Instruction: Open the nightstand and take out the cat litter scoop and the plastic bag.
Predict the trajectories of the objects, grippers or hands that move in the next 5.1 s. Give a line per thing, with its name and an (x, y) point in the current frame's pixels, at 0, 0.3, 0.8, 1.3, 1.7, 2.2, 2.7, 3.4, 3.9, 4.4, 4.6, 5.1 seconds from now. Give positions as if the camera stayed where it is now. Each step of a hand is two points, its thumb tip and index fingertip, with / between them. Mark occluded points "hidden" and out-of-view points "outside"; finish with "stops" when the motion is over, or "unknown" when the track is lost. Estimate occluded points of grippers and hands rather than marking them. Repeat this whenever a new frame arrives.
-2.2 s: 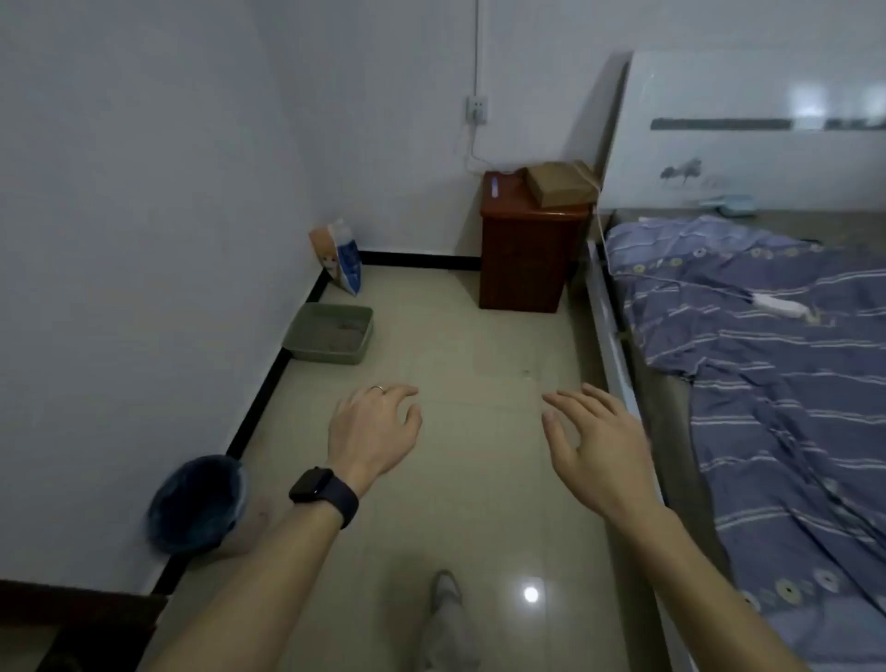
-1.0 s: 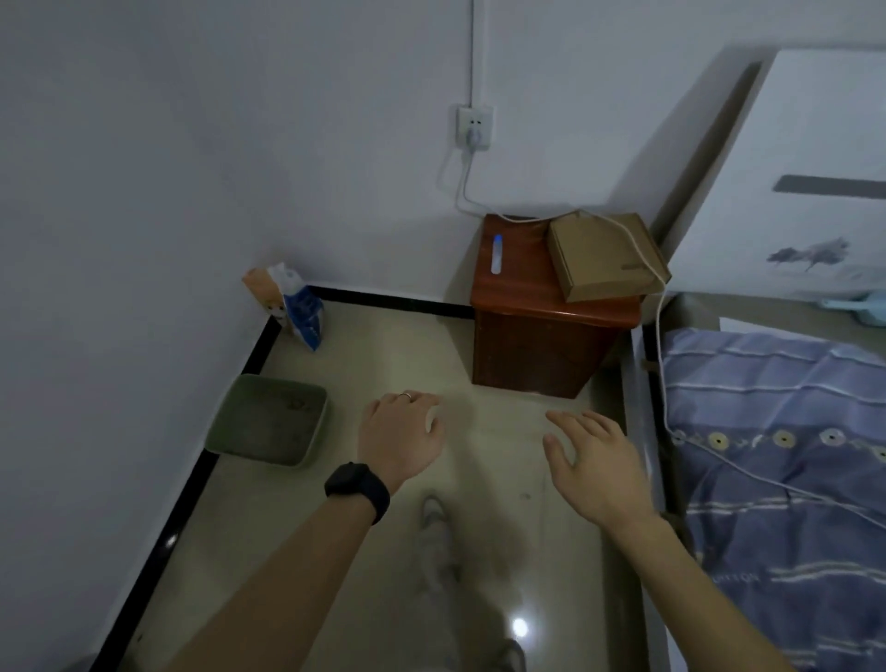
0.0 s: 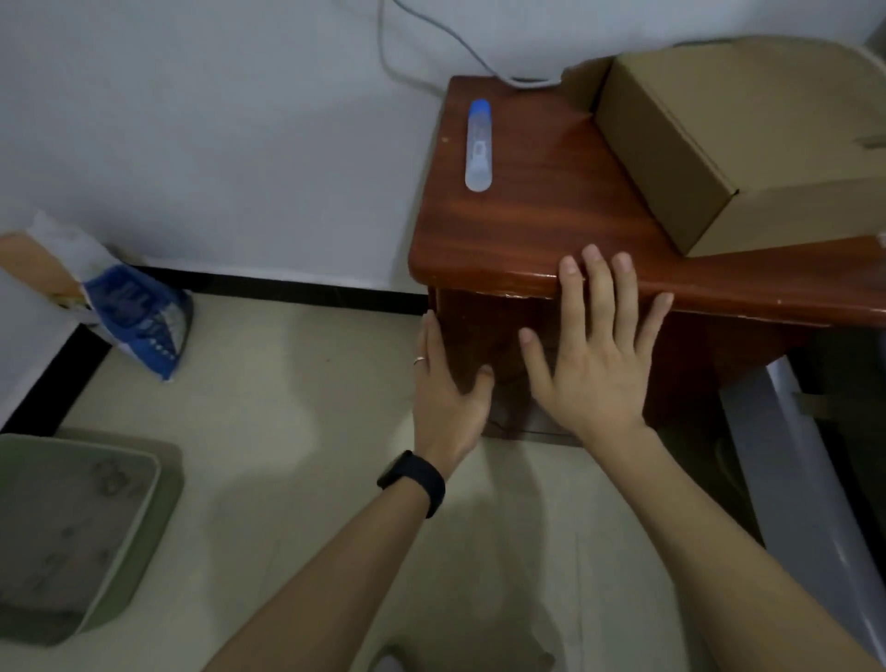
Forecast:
red-brown wooden nightstand door: (533, 409) (533, 409) (555, 401) (567, 428) (562, 441) (557, 453) (585, 482) (671, 521) (726, 500) stops
white slotted cat litter scoop: hidden hidden hidden hidden hidden (590, 404) (590, 404) (590, 404) (590, 404) (571, 382) (571, 378) (581, 381)
clear plastic bag with red print: hidden hidden hidden hidden (507, 383) (507, 383) (507, 383) (507, 383) (507, 383) (503, 364) (503, 363) (512, 378)
left hand: (490, 362)/(431, 305) (481, 362)/(446, 320) (457, 350)/(443, 355) (461, 432)/(441, 444) (523, 394)/(528, 315) (525, 349)/(536, 274) (540, 345)/(538, 276) (548, 352)/(537, 283) (526, 446)/(542, 402) (508, 405)/(492, 360) (507, 390)/(504, 353) (508, 395)/(518, 378)
right hand: (534, 326)/(581, 258) (534, 320)/(585, 256) (539, 343)/(585, 263) (539, 438)/(540, 398) (538, 440)/(557, 443) (546, 464)/(566, 469) (625, 537)/(663, 462) (699, 566)/(778, 509) (558, 494)/(577, 445) (555, 416)/(557, 440) (550, 411)/(552, 432) (575, 425)/(582, 427)

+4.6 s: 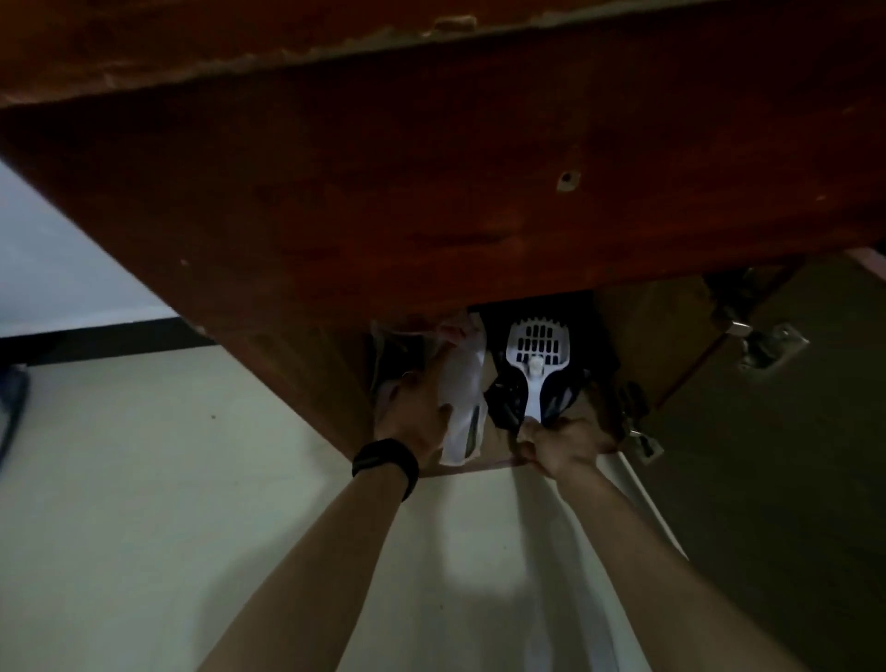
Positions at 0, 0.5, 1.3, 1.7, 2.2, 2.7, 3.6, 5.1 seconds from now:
red-brown wooden nightstand door: (789, 471) (789, 471) (789, 471) (789, 471) (789, 471) (789, 471) (695, 535) (533, 440)
white slotted cat litter scoop: (537, 363) (548, 361) hidden outside outside outside stops
clear plastic bag with red print: (436, 363) (441, 380) outside hidden outside outside stops
left hand: (449, 401)/(433, 348) (440, 408)/(452, 378) outside unknown
right hand: (518, 418)/(527, 448) (553, 431)/(563, 433) unknown

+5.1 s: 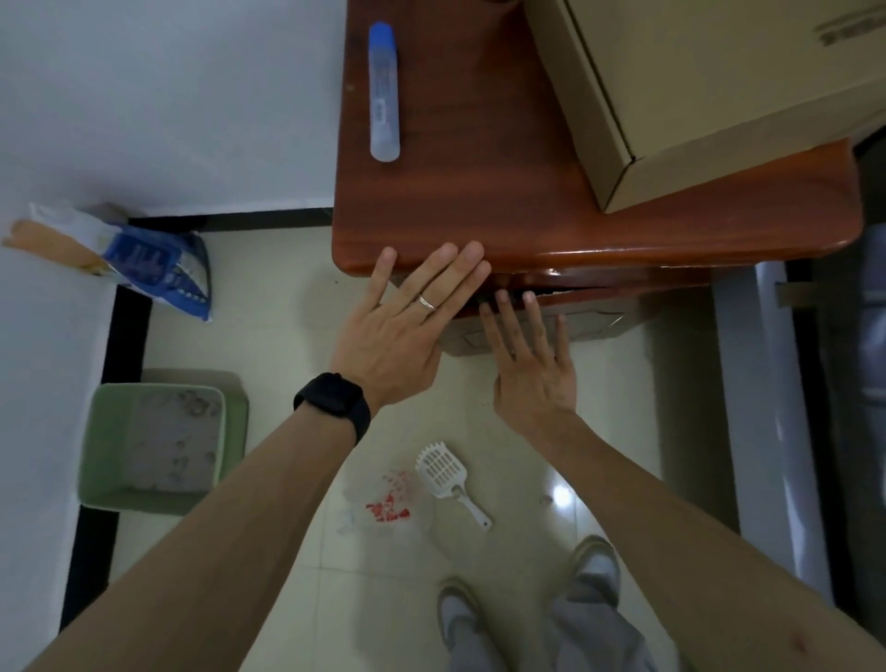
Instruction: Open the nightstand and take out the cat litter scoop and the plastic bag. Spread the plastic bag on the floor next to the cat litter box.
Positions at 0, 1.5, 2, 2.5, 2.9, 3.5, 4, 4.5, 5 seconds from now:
red-brown wooden nightstand door: (554, 319) (533, 282) (533, 282) (533, 282) hidden hidden hidden hidden hidden
white slotted cat litter scoop: (448, 481) (445, 479) outside outside outside outside (117, 607) (141, 578) (113, 600)
clear plastic bag with red print: (389, 504) (394, 525) outside outside outside outside outside (95, 653) (103, 653)
left hand: (427, 325)/(474, 260) (383, 526)/(386, 527) outside outside outside outside outside (87, 653)/(90, 662) (105, 669)/(75, 649)
right hand: (503, 377)/(497, 303) (461, 512)/(472, 505) outside outside outside outside (140, 616)/(146, 606) (164, 585)/(168, 570) (108, 641)/(118, 615)

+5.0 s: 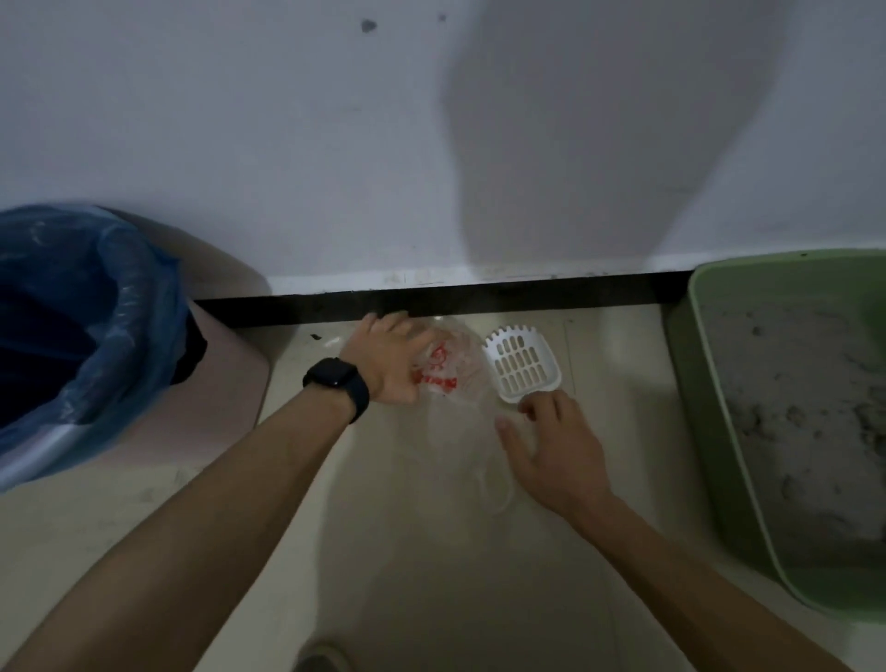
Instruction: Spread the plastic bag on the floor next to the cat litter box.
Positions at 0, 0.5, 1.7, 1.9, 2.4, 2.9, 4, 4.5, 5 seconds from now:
white slotted cat litter scoop: (526, 374) (526, 374) (526, 374) (526, 374) (526, 374) (526, 374) (526, 374) (542, 350) (550, 305)
clear plastic bag with red print: (446, 381) (406, 397) (382, 428) (382, 419) (435, 417) (486, 435) (498, 433) (495, 434) (482, 458)
left hand: (420, 390)/(445, 325) (376, 377)/(378, 359) (391, 415)/(381, 402) (390, 449)/(394, 391) (423, 426)/(436, 404) (449, 479)/(477, 399) (456, 433)/(455, 413) (436, 423)/(453, 364) (450, 412)/(440, 343)
right hand: (500, 421)/(521, 405) (476, 388)/(476, 387) (454, 420)/(429, 403) (445, 442)/(430, 430) (484, 453)/(490, 412) (520, 488)/(509, 398) (570, 393)/(569, 390) (581, 402)/(585, 388) (580, 378)/(593, 371)

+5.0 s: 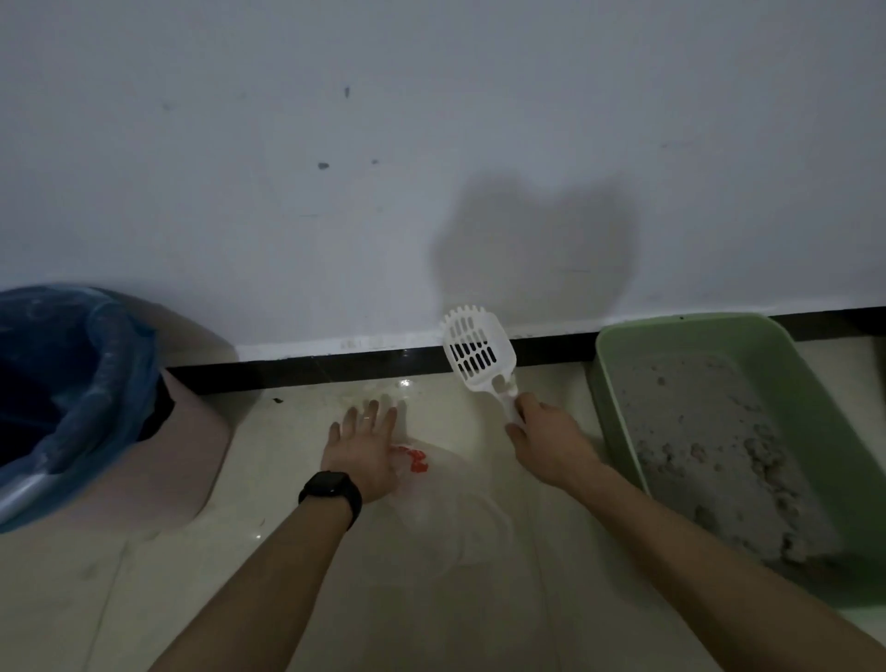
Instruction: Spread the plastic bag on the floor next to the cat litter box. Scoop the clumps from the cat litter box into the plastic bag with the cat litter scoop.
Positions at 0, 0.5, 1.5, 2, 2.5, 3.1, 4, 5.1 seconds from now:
white slotted cat litter scoop: (485, 362) (700, 398) (685, 467) (694, 453) (733, 440) (624, 429) (434, 524) (732, 465)
clear plastic bag with red print: (422, 496) (429, 473) (429, 473) (429, 473) (429, 473) (429, 473) (384, 526) (393, 481)
bunch of gray litter clumps: hidden hidden (675, 438) (681, 433) (731, 429) (623, 413) (424, 507) hidden
left hand: (399, 461)/(390, 398) (573, 405)/(560, 357) (650, 450)/(622, 385) (649, 455)/(622, 388) (647, 459)/(621, 390) (474, 444)/(469, 389) (362, 483)/(359, 482) (566, 433)/(563, 384)
right hand: (510, 422)/(521, 417) (706, 486)/(714, 485) (713, 490)/(709, 512) (719, 490)/(704, 506) (763, 486)/(746, 506) (668, 472)/(660, 499) (480, 528)/(495, 543) (774, 516)/(762, 540)

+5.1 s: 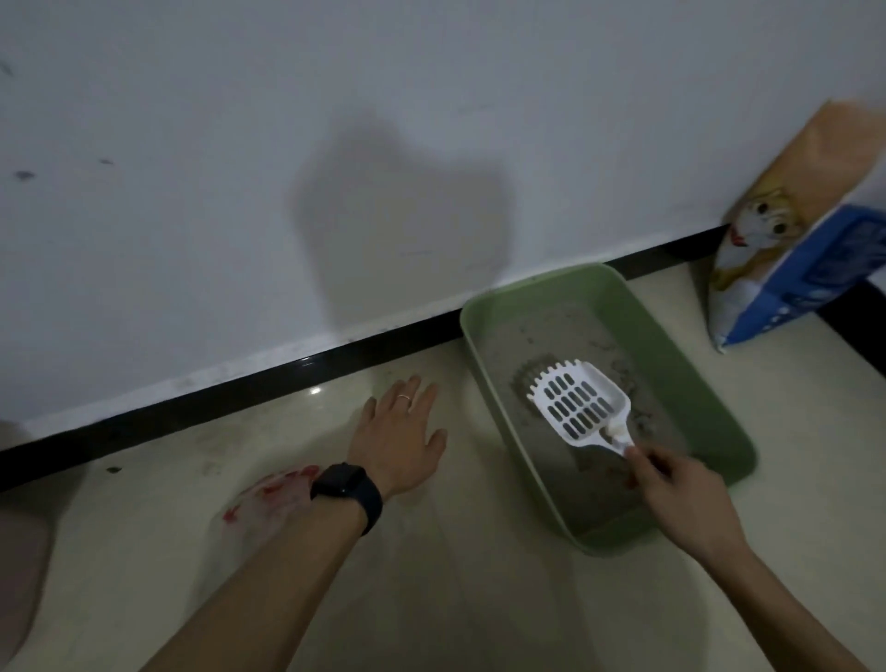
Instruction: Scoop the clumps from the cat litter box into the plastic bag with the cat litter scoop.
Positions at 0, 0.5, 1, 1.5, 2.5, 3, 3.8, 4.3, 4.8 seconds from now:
white slotted cat litter scoop: (588, 413) (560, 425) (519, 378) (541, 371) (516, 362) (513, 364) (524, 356) (519, 373) (359, 465)
clear plastic bag with red print: (270, 520) (270, 520) (270, 520) (270, 520) (270, 520) (270, 520) (270, 520) (270, 520) (290, 534)
small gray litter clump: hidden hidden hidden hidden hidden (496, 347) (503, 348) (490, 369) (324, 470)
left hand: (442, 421)/(432, 372) (514, 411)/(486, 358) (515, 411)/(488, 358) (515, 409)/(488, 357) (516, 410)/(488, 359) (516, 410)/(487, 358) (515, 411)/(486, 359) (400, 422)/(390, 372) (243, 562)/(213, 490)
right hand: (628, 449)/(623, 473) (590, 439)/(607, 466) (527, 389)/(519, 405) (573, 389)/(574, 385) (531, 384)/(522, 387) (532, 385)/(521, 398) (545, 388)/(534, 391) (558, 411)/(545, 431) (406, 492)/(392, 509)

